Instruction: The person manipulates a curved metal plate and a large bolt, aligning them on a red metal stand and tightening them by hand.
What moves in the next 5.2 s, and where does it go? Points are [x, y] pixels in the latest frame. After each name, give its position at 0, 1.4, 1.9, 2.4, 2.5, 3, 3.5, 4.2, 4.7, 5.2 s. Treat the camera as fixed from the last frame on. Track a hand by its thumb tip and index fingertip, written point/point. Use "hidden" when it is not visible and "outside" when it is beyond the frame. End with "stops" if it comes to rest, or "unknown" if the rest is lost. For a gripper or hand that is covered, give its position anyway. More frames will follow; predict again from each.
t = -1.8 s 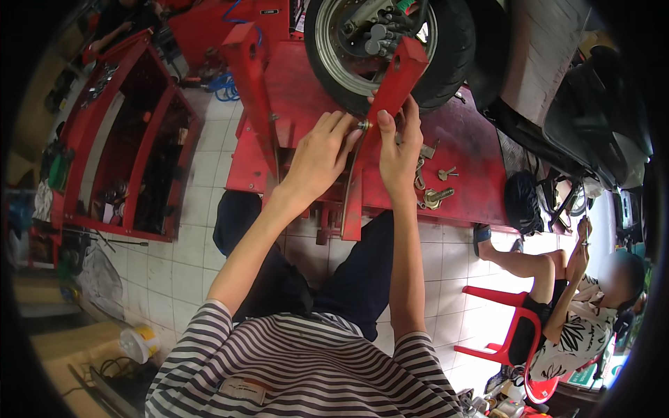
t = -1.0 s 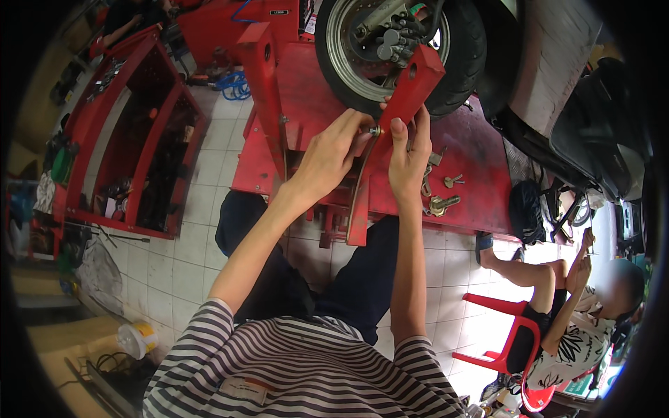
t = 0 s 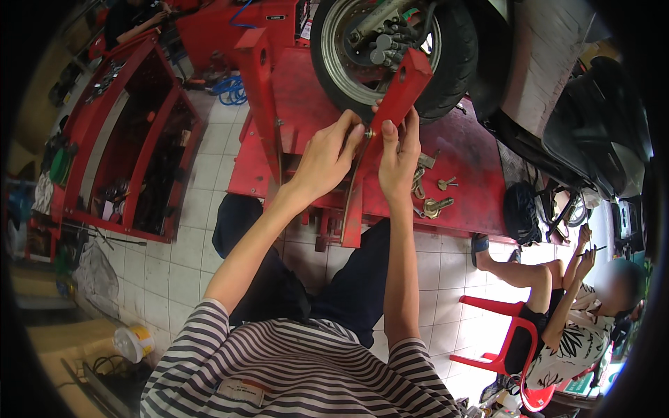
small silver nut: [364, 133] [355, 134] [357, 175] [397, 228] [400, 221] [399, 187] hidden hidden hidden hidden
left hand: [361, 127]/[355, 131] [350, 126]/[358, 143] [353, 172]/[362, 180] [387, 237]/[391, 225] [380, 236]/[380, 221] [352, 163]/[341, 137] [374, 155]/[366, 134] [367, 140]/[363, 134] [361, 145]/[366, 136] [361, 147]/[364, 139]
right hand: [383, 118]/[394, 98] [382, 120]/[396, 97] [361, 182]/[363, 165] [396, 231]/[403, 225] [400, 226]/[407, 221] [398, 192]/[399, 182] [380, 141]/[391, 118] [376, 146]/[391, 126] stops

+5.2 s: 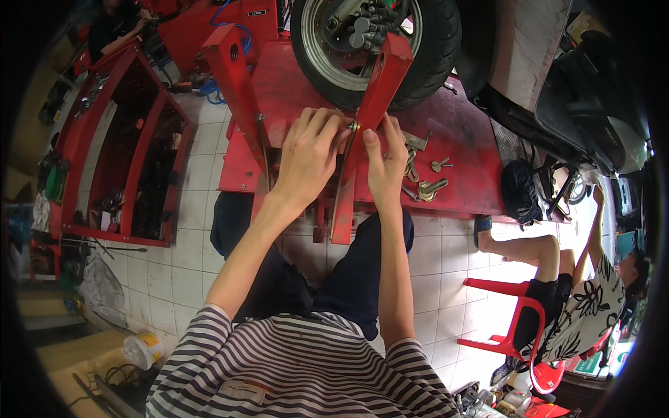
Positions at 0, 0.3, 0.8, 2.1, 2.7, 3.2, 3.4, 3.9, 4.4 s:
small silver flanged nut: [351, 125] [351, 125] [350, 126] [335, 119] [358, 208] [394, 191] [392, 190] hidden hidden
left hand: [344, 131]/[346, 123] [344, 131]/[348, 119] [342, 131]/[344, 118] [333, 128]/[332, 120] [352, 212]/[364, 204] [367, 236]/[373, 227] [355, 231]/[359, 222] [185, 226]/[191, 225] [250, 331]/[253, 330]
right hand: [361, 129]/[372, 108] [361, 129]/[371, 108] [363, 130]/[370, 109] [361, 129]/[373, 107] [354, 211]/[359, 195] [394, 197]/[398, 193] [395, 193]/[403, 184] [389, 199]/[390, 191] [400, 210]/[401, 202]

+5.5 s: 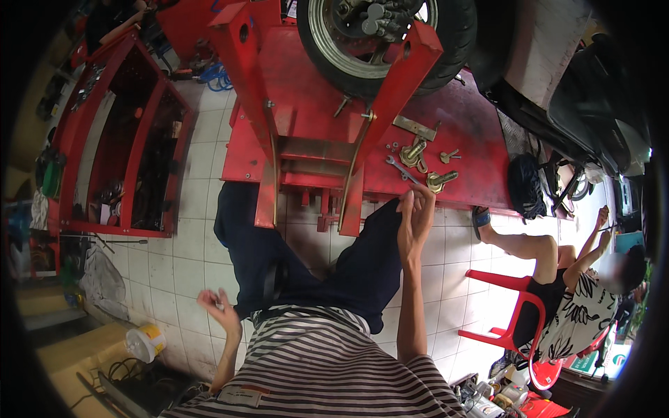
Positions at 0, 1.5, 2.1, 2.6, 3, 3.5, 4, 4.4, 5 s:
curved brass-colored metal plate: [350, 172] [345, 183] [335, 200] [342, 207] [354, 216] [349, 215] [323, 215] [333, 243] [394, 229]
long steel bolt: [367, 116] [367, 116] [367, 116] [363, 114] [362, 116] [366, 114] [400, 115] [446, 156] hidden
left hand: [221, 290]/[211, 291] [361, 123]/[355, 122] [362, 126]/[356, 124] [363, 123]/[356, 127] [365, 121]/[358, 132] [365, 120]/[359, 132] [344, 100]/[352, 125] [363, 133]/[374, 157] [432, 130]/[437, 145]
right hand: [410, 193]/[412, 184] [389, 114]/[381, 122] [388, 114]/[383, 118] [388, 114]/[383, 120] [385, 141]/[387, 137] [390, 115]/[381, 120] [398, 112]/[391, 119] [435, 150]/[427, 157] [430, 195]/[402, 199]

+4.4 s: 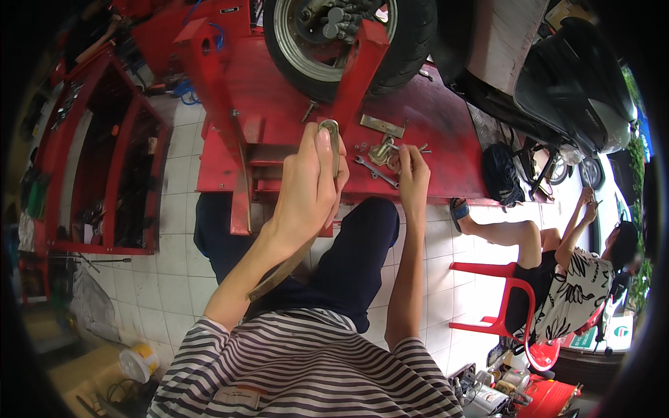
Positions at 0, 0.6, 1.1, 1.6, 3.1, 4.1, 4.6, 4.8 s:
curved brass-colored metal plate: [306, 242] [377, 224] [410, 165] [407, 160] [384, 165] stops
left hand: [323, 130]/[337, 154] [392, 123]/[400, 137] [383, 108]/[392, 117] [363, 144]/[371, 148] [203, 329]/[207, 333] [228, 342]/[234, 346] [226, 345]/[231, 349] [224, 347]/[230, 351]
right hand: [402, 146]/[396, 153] [400, 189]/[374, 196] [408, 232]/[400, 225] [443, 199]/[433, 198] [361, 360]/[358, 362] [367, 330]/[361, 330] stops

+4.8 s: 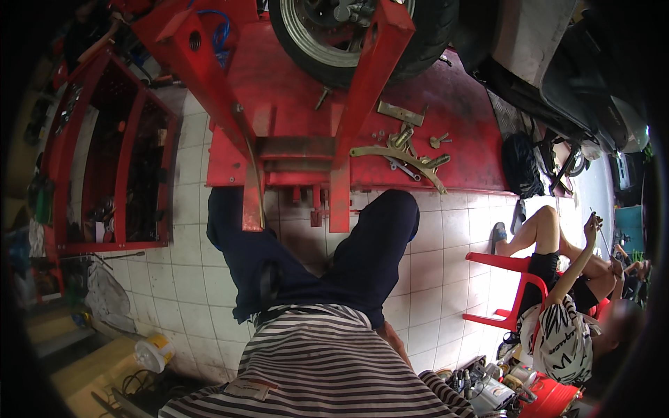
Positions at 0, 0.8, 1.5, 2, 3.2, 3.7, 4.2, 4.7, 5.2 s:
left hand: [238, 335]/[243, 338] [236, 338]/[241, 340] [241, 339]/[245, 341] [246, 346]/[250, 347] [232, 184]/[220, 179] [328, 233]/[323, 222] [407, 177]/[409, 171] [398, 175]/[403, 171] [407, 176]/[415, 172]
right hand: [382, 323]/[375, 321] [382, 329]/[374, 327] [388, 341]/[378, 339] [387, 334]/[378, 334] [393, 210]/[389, 205] [398, 197]/[408, 193] [414, 183]/[422, 179] [412, 181]/[419, 182] [437, 184]/[442, 175]

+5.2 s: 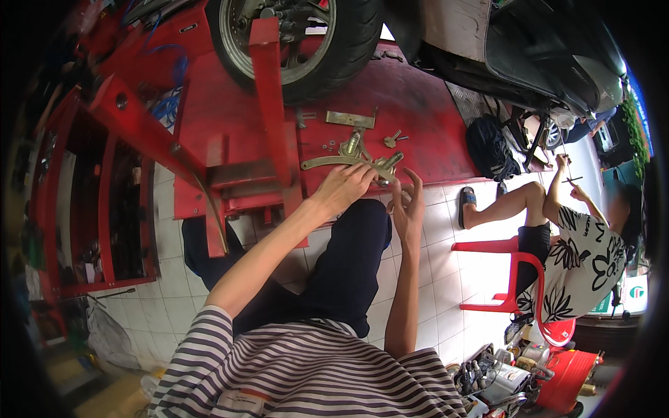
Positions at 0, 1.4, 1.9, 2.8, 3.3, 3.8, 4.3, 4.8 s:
curved brass-colored metal plate: [350, 160] [309, 177] stops
silver wrench: hidden [244, 179] [257, 170] [245, 179] [231, 174] [214, 112] [232, 170] [245, 167]
left hand: [363, 181]/[370, 174] [158, 180]/[168, 158] [185, 157]/[206, 131] [213, 166]/[220, 142] [205, 163]/[217, 142] stops
right hand: [395, 182]/[400, 173] [246, 197]/[241, 200] [263, 189]/[256, 191] [252, 198]/[247, 204] [251, 180]/[226, 180] [199, 101]/[208, 108] [231, 185]/[222, 182] [250, 189]/[231, 189]

